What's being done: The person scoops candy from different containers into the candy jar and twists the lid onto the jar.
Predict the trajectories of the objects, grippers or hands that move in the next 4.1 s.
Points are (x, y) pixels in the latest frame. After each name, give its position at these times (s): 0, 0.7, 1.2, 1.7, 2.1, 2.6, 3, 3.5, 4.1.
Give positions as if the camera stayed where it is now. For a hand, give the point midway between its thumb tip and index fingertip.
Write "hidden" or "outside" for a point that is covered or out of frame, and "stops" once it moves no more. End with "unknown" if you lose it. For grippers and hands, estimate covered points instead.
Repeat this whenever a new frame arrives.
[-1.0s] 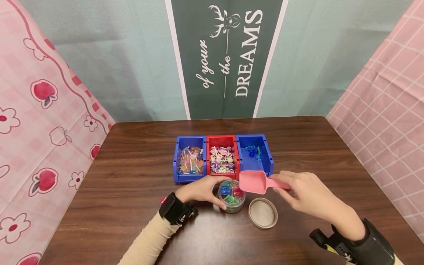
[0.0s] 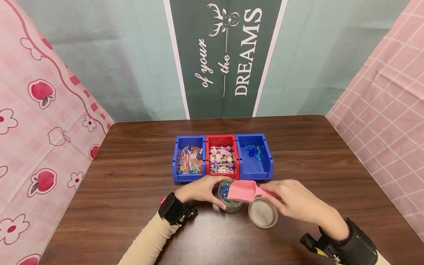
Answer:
pink plastic scoop: (248, 191) (252, 179) (261, 169) (257, 164) (257, 161) (254, 158) (254, 156) stops
right hand: (267, 197) (269, 187) (279, 178) (272, 174) (267, 173) (264, 171) (265, 170) (266, 170) (263, 166)

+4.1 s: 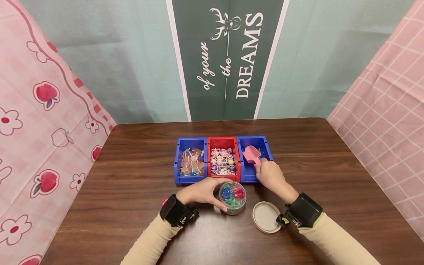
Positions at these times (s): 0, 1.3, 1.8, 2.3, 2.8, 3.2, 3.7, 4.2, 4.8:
pink plastic scoop: (253, 156) (260, 156) (261, 169) (262, 190) (261, 196) (260, 195) (262, 192) (260, 192) (266, 169)
round blue lollipop candy: hidden (250, 149) (248, 163) (246, 189) (243, 197) (243, 195) (239, 201) stops
right hand: (264, 168) (273, 170) (278, 183) (282, 201) (282, 204) (280, 201) (282, 199) (280, 199) (283, 179)

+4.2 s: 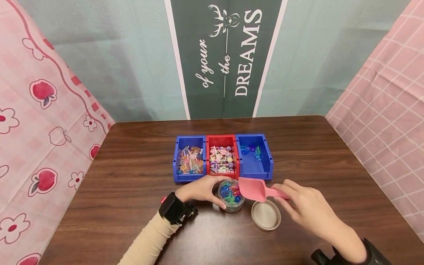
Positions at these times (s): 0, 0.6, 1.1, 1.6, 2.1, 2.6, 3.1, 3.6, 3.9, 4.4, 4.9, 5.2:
pink plastic scoop: (259, 190) (265, 168) (260, 165) stops
round beige jar lid: (266, 215) (266, 215) (266, 215) (266, 215) (266, 215) (266, 215) (266, 215) (265, 215) (265, 214) (262, 214) (258, 203) (257, 191)
right hand: (279, 197) (282, 177) (274, 172) (272, 178) (275, 184) (283, 186) (275, 205) (266, 222) (264, 222) (260, 220) (259, 202) (258, 186)

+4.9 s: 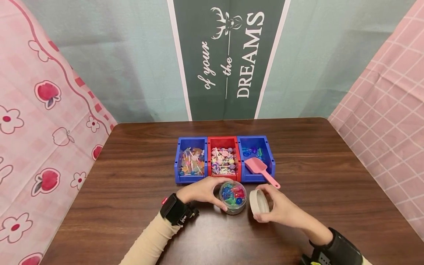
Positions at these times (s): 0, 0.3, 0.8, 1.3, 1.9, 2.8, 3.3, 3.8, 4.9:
round beige jar lid: (260, 205) (258, 193) (256, 183) (246, 181) (236, 191) (232, 193) stops
right hand: (260, 204) (260, 188) (260, 177) (254, 178) (241, 192) (235, 196) stops

